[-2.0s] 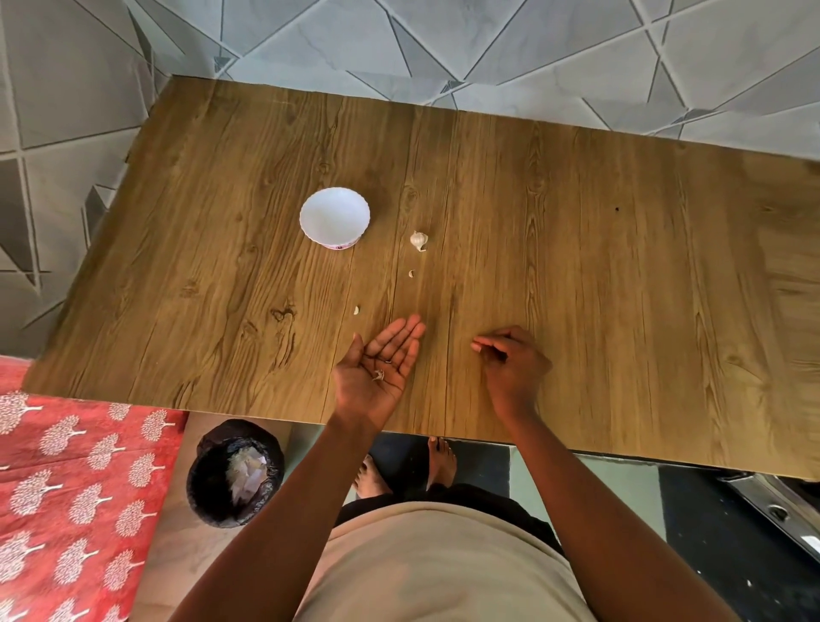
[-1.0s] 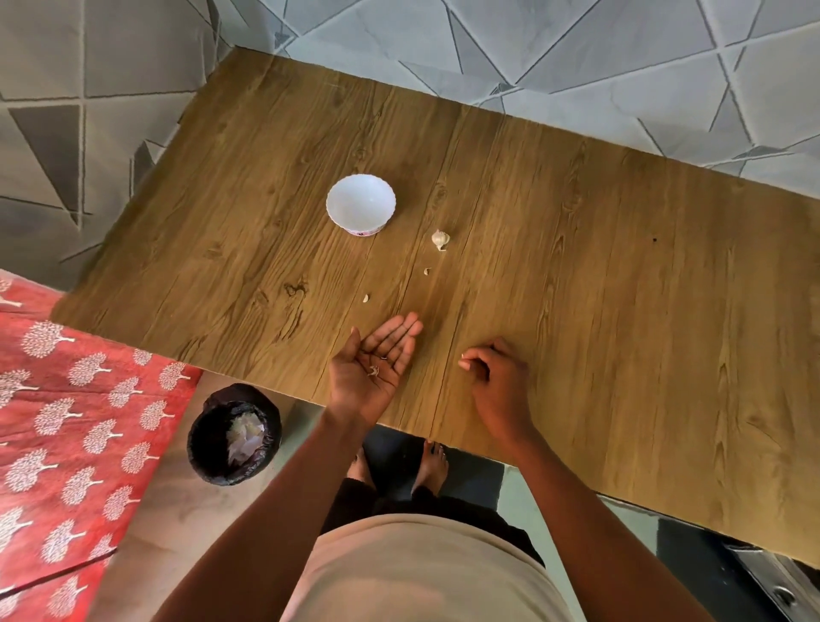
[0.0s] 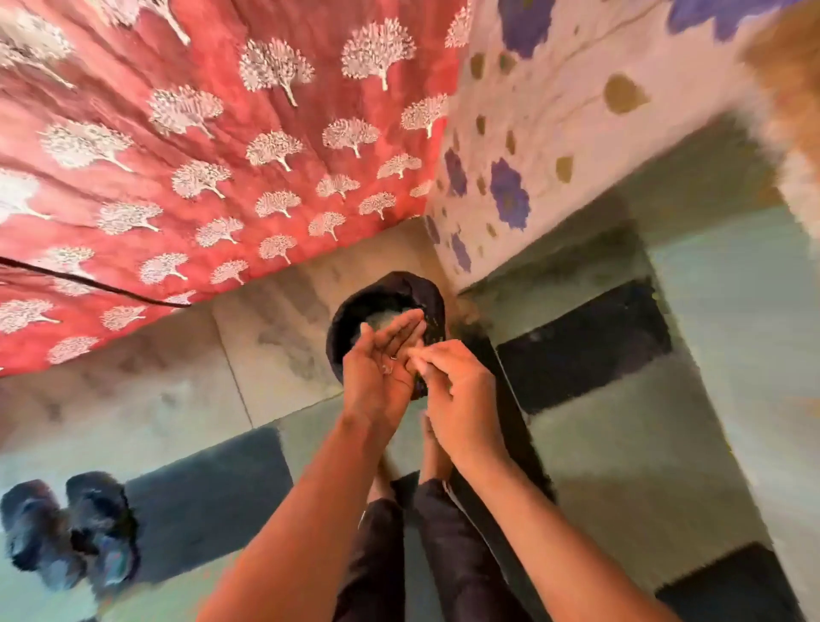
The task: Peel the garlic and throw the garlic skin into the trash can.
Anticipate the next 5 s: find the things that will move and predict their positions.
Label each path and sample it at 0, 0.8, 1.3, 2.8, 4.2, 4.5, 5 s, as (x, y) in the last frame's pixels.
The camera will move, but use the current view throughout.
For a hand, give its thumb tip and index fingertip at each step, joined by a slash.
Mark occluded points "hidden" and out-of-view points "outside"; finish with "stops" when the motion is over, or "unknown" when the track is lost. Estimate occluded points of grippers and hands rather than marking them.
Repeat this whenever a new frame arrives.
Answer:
left hand: (370, 329)/(415, 325) (352, 321)/(384, 322) (377, 330)/(385, 327) outside outside outside outside
right hand: (424, 358)/(409, 348) (367, 344)/(359, 325) (400, 330)/(398, 326) outside outside outside outside

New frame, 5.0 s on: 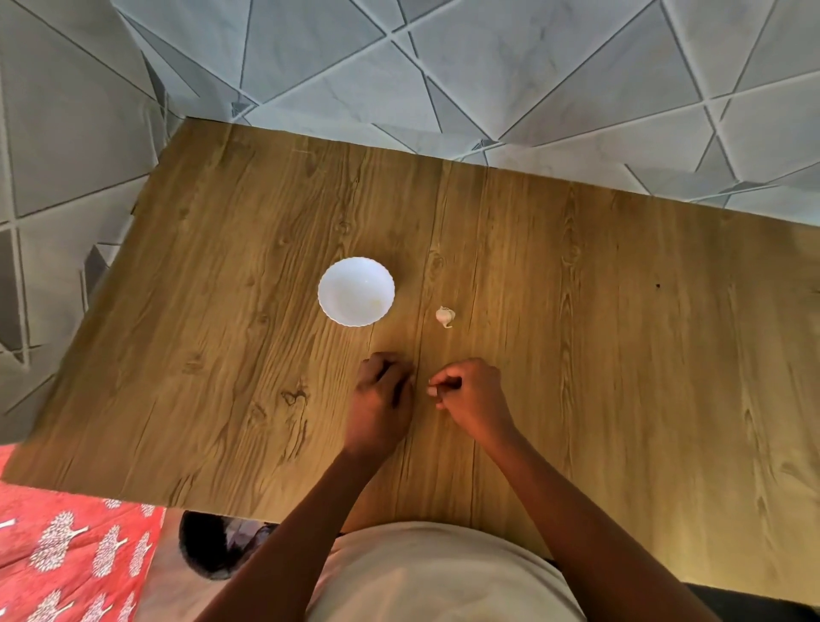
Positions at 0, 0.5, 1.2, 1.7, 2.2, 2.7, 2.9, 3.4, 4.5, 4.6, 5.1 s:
small thin garlic clove: (432, 391) hidden hidden (434, 385) (428, 381) (399, 377) (386, 383) (395, 386) (426, 380) stops
left hand: (408, 379)/(407, 366) (407, 379)/(408, 367) (406, 381)/(407, 369) (428, 388)/(433, 372) (415, 382)/(427, 376) (391, 380)/(397, 371) (379, 385)/(385, 377) (391, 386)/(395, 380) (417, 386)/(423, 374) stops
right hand: (433, 390)/(429, 385) (431, 381)/(434, 381) (427, 376)/(437, 364) (434, 382)/(433, 385) (434, 381)/(429, 384) (420, 388)/(414, 385) (406, 392)/(399, 389) (415, 391)/(410, 380) (432, 385)/(429, 380) stops

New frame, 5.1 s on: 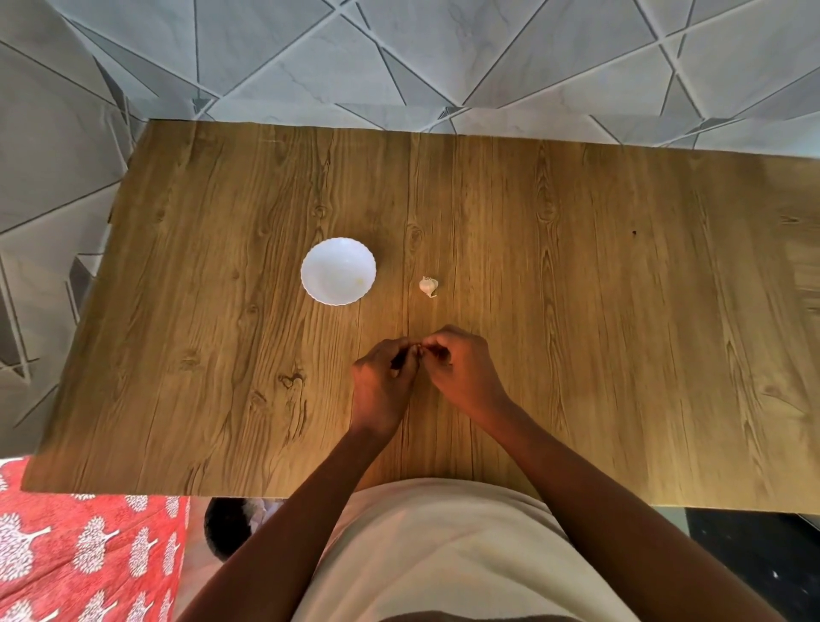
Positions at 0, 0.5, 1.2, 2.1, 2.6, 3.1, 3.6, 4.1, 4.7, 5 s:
small thin garlic clove: (419, 345) (418, 351) (416, 343) (417, 352) (402, 360) (403, 358) (410, 359) (404, 359) stops
left hand: (410, 352)/(415, 340) (407, 359)/(411, 348) (408, 345)/(412, 338) (409, 351)/(411, 351) (391, 360)/(395, 356) (395, 359)/(400, 356) (367, 369)/(378, 360) (398, 361)/(400, 353) stops
right hand: (420, 350)/(419, 343) (417, 358)/(420, 364) (419, 349)/(417, 336) (423, 356)/(423, 345) (409, 363)/(407, 353) (408, 363)/(406, 353) (410, 357)/(404, 355) (408, 359)/(405, 356) (412, 353)/(404, 354) (411, 351)/(404, 350)

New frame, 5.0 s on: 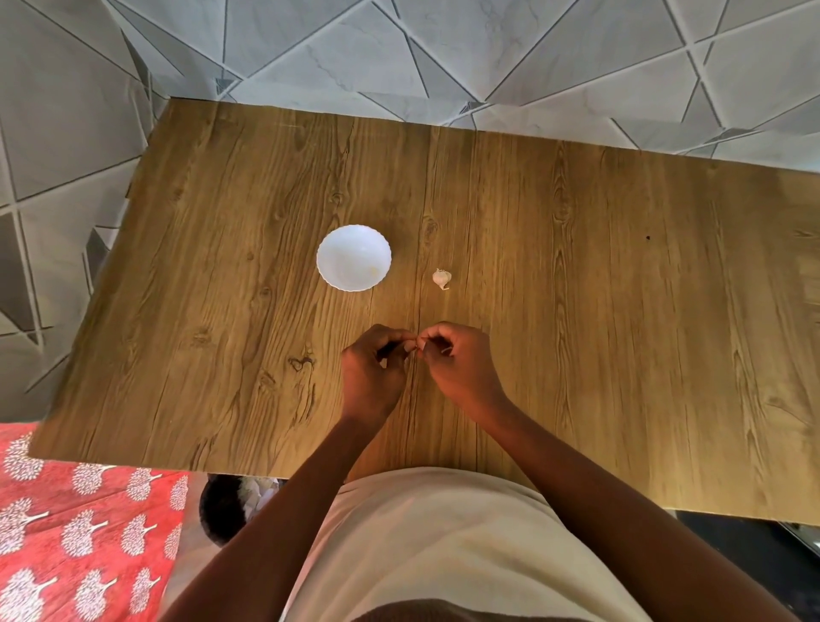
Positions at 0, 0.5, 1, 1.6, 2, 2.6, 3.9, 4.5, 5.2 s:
left hand: (407, 345)/(413, 336) (411, 344)/(411, 332) (415, 345)/(418, 332) (415, 339)/(414, 328) (415, 341)/(416, 328) (413, 345)/(414, 333) (421, 348)/(418, 337) (417, 354)/(409, 341) (421, 357)/(418, 346)

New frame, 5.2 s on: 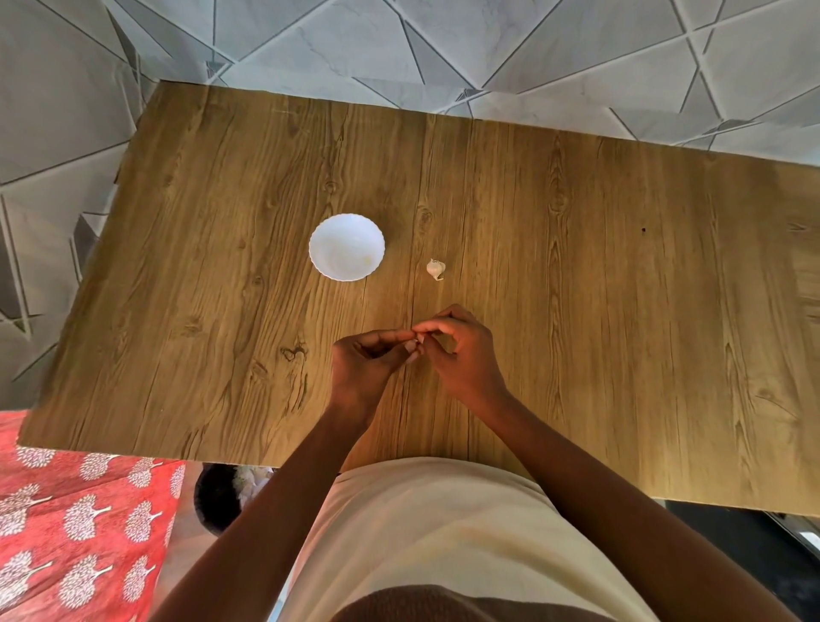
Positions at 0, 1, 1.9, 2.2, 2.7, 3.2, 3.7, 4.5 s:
small thin garlic clove: (418, 339) (357, 341) (348, 334) stops
second bunch of garlic skin: hidden (393, 344) (393, 344) (385, 344) (363, 358) (365, 369) (323, 388) (331, 404)
left hand: (413, 348)/(410, 337) (350, 345)/(350, 336) (349, 376)/(349, 359) (345, 372)/(343, 357) (342, 334)/(379, 327) (362, 318)/(405, 309) (324, 338)/(364, 331) (311, 355)/(358, 341)
right hand: (423, 334)/(417, 326) (404, 346)/(399, 341) (416, 358)/(399, 329) (398, 371)/(388, 342) (372, 354)/(366, 345) (382, 350)/(394, 344) (448, 349)/(450, 335) (409, 342)/(396, 339)

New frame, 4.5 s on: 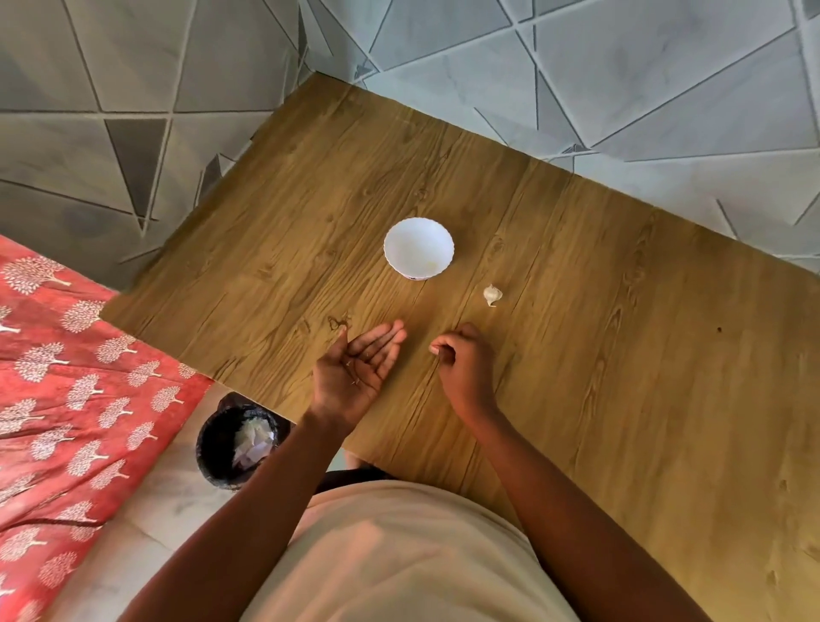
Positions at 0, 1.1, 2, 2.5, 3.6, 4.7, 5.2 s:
second bunch of garlic skin: (355, 378) (353, 381) (353, 384) (272, 446) hidden hidden hidden
left hand: (353, 329)/(399, 331) (350, 332)/(397, 334) (348, 336)/(398, 336) (255, 397)/(299, 378) (199, 449)/(225, 433) (212, 441)/(229, 430) (214, 444)/(225, 436)
right hand: (444, 353)/(433, 345) (445, 361)/(437, 350) (459, 346)/(450, 337) (322, 404)/(318, 404) (216, 459)/(213, 455) (207, 455)/(203, 446) (227, 436)/(237, 441)

